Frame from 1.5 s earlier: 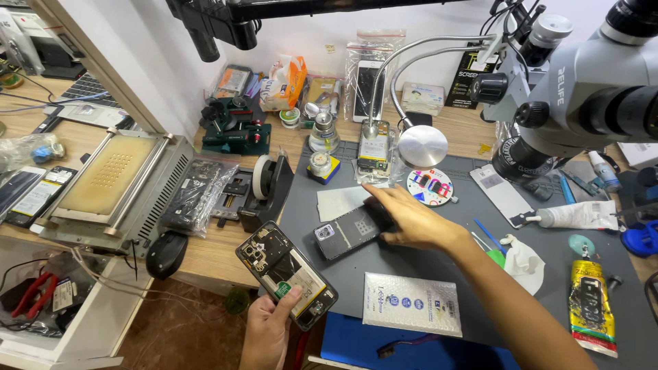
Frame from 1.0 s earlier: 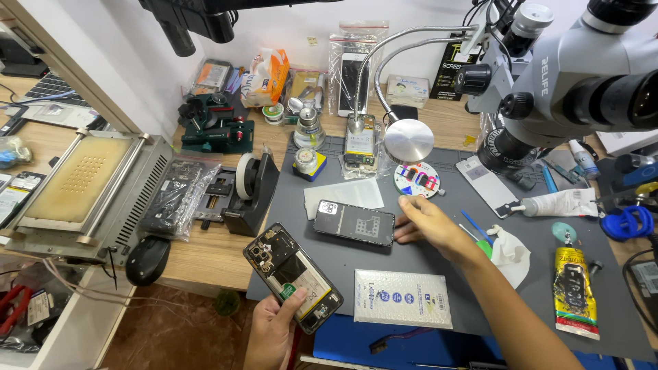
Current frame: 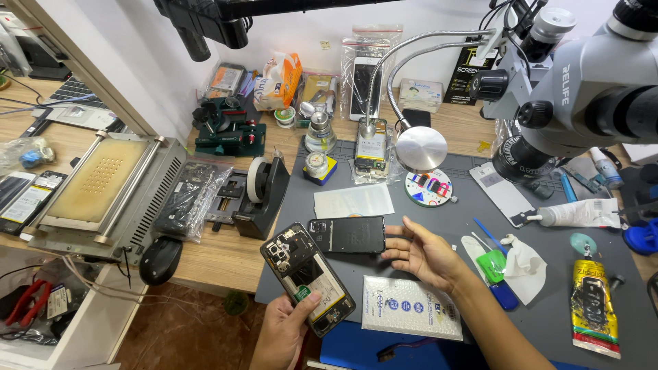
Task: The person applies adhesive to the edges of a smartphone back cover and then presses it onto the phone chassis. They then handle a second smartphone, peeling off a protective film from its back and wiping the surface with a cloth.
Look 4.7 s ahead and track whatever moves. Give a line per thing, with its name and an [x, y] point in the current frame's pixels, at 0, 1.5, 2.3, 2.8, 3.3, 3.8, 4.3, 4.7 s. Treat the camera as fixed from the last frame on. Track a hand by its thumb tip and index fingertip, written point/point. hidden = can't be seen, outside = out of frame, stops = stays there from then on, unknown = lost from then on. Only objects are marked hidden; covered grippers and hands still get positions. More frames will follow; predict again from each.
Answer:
smartphone body with black screen: [307, 280] [324, 278] [375, 266] [379, 266] [378, 267] [376, 265] stops
pink-blue gradient phone back cover: [347, 235] [372, 259] [393, 261] [384, 261] [382, 263] stops
left hand: [319, 298]/[328, 297] [332, 294]/[336, 281] [352, 267]/[388, 254] [349, 269]/[390, 256] [348, 271]/[387, 257] [346, 270]/[386, 254] [348, 269]/[386, 253] [362, 271]/[390, 261]
right hand: [405, 224]/[386, 237] [400, 311]/[383, 277] [404, 315]/[401, 280] [393, 315]/[392, 281] [391, 318]/[389, 282] stops

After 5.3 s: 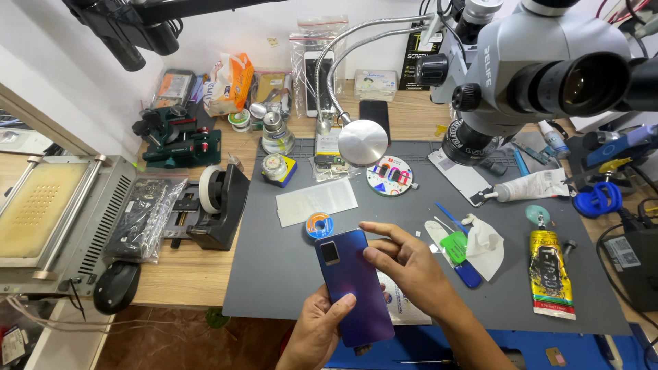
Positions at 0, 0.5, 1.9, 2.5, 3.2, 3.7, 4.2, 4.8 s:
smartphone body with black screen: [354, 288] [358, 295] [341, 259] [358, 276] [380, 303] [375, 306] [362, 306] [360, 296]
pink-blue gradient phone back cover: [354, 288] [358, 295] [341, 259] [358, 276] [381, 303] [376, 306] [362, 306] [360, 296]
left hand: [353, 298]/[367, 281] [357, 307]/[369, 291] [319, 264]/[349, 247] [363, 293]/[369, 264] [385, 322]/[391, 288] [376, 306]/[384, 284] [358, 296]/[373, 284] [353, 291]/[368, 271]
right hand: [369, 258]/[361, 232] [366, 254]/[359, 243] [360, 313]/[343, 295] [375, 292]/[361, 275] [370, 261]/[362, 262] [363, 265]/[355, 265] [370, 262]/[356, 258] [361, 244]/[354, 238]

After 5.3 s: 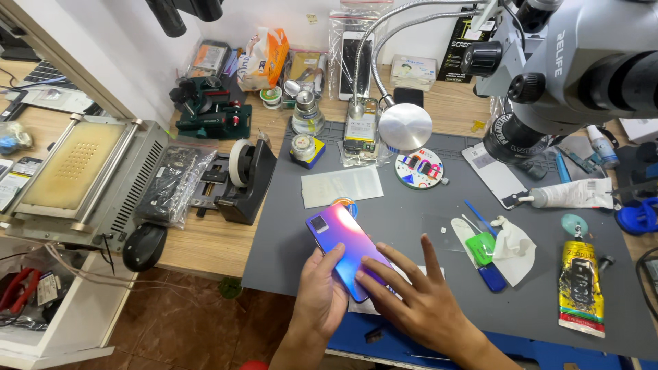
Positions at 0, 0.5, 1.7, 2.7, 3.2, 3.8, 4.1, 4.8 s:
smartphone body with black screen: [350, 252] [395, 252] [370, 267] [376, 271] [375, 272] [378, 267] stops
left hand: [343, 249]/[349, 234] [314, 279]/[333, 286] [354, 250]/[359, 243] [354, 248]/[376, 239] [353, 250]/[373, 240] [357, 248]/[373, 231] stops
right hand: [371, 296]/[358, 281] [416, 252]/[422, 249] [431, 258]/[424, 272] [389, 256]/[385, 248] [389, 257]/[385, 253] [396, 254]/[403, 225] [402, 248]/[405, 227] [400, 247]/[401, 228]

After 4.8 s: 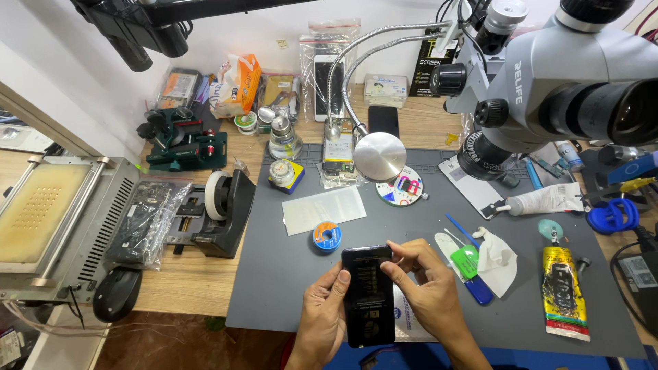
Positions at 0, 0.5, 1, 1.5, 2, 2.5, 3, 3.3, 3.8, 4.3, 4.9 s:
smartphone body with black screen: [368, 296] [376, 297] [378, 302] [372, 296] [362, 280] [373, 292] [371, 289] [372, 290] [348, 270] stops
left hand: [347, 278]/[362, 260] [354, 281]/[367, 267] [354, 286]/[366, 270] [361, 288]/[364, 258] [365, 292]/[356, 253] [383, 322]/[374, 261] [383, 320]/[375, 260] [383, 318]/[377, 261] [333, 272]/[338, 243] [335, 274]/[335, 241] [340, 273]/[340, 241]
right hand: [387, 272]/[386, 252] [383, 259]/[389, 232] [376, 261]/[380, 253] [380, 302]/[367, 282] [375, 308]/[368, 290] [382, 311]/[383, 256] [376, 314]/[387, 249] [375, 313]/[387, 246] [385, 314]/[389, 255] [383, 314]/[382, 262] [383, 312]/[370, 286]

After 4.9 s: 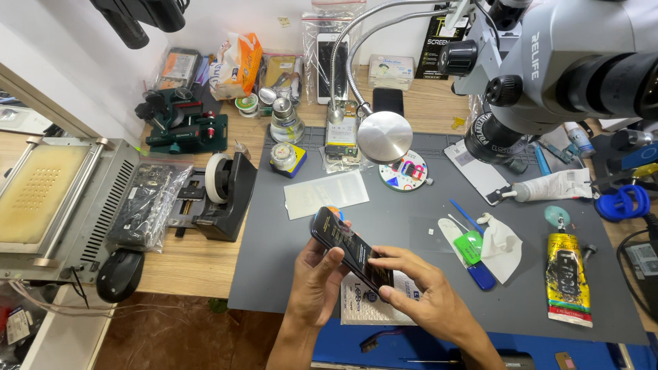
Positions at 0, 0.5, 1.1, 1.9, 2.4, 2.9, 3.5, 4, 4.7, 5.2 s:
smartphone body with black screen: [352, 253] [346, 264] [334, 250] [340, 254] [346, 258] [351, 262] [372, 280] [367, 284] [373, 290] [374, 299]
left hand: [341, 256]/[341, 224] [308, 247]/[350, 228] [294, 239]/[332, 217] [333, 251]/[342, 223] [339, 259]/[349, 229] [347, 266]/[357, 235] [366, 272]/[387, 257] [362, 269]/[374, 251] [379, 288]/[383, 266] [353, 280]/[387, 271]
right hand: [384, 295]/[371, 269] [386, 292]/[390, 259] [376, 310]/[376, 298] [393, 297]/[389, 291] [389, 289]/[408, 267] [376, 292]/[393, 248] [385, 269]/[380, 252] [402, 286]/[391, 281] [387, 280]/[398, 239] [386, 283]/[394, 248]

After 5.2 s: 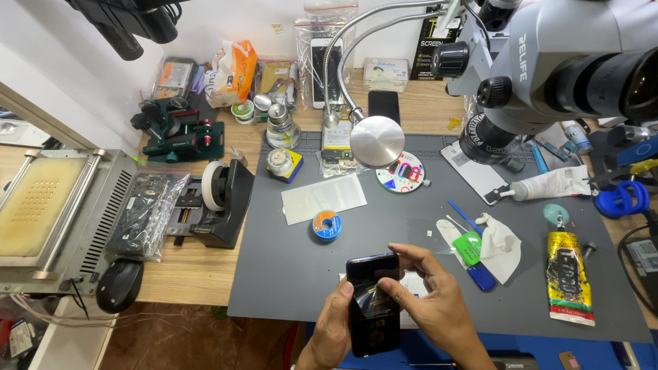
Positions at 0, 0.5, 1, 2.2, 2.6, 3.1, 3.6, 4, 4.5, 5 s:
smartphone body with black screen: [373, 304] [357, 304] [203, 322] [189, 330] [194, 340] [255, 342] [341, 315] [365, 311] stops
short strip of clear tape: hidden hidden hidden hidden [222, 234] [311, 258] [379, 283] [389, 273] [384, 275] [381, 275]
left hand: [351, 287]/[386, 276] [351, 295]/[365, 272] [178, 312]/[204, 277] [165, 321]/[196, 291] [173, 328]/[206, 296] [246, 325]/[276, 308] [340, 303]/[358, 284] [365, 300]/[376, 284] [369, 312]/[377, 286] [349, 314]/[364, 273]
right hand: [385, 288]/[392, 252] [374, 283]/[381, 243] [214, 234]/[227, 224] [200, 240]/[210, 243] [221, 246]/[227, 250] [315, 270]/[309, 267] [386, 288]/[375, 242] [392, 281]/[388, 239] [385, 280]/[392, 277] [384, 282]/[388, 282]

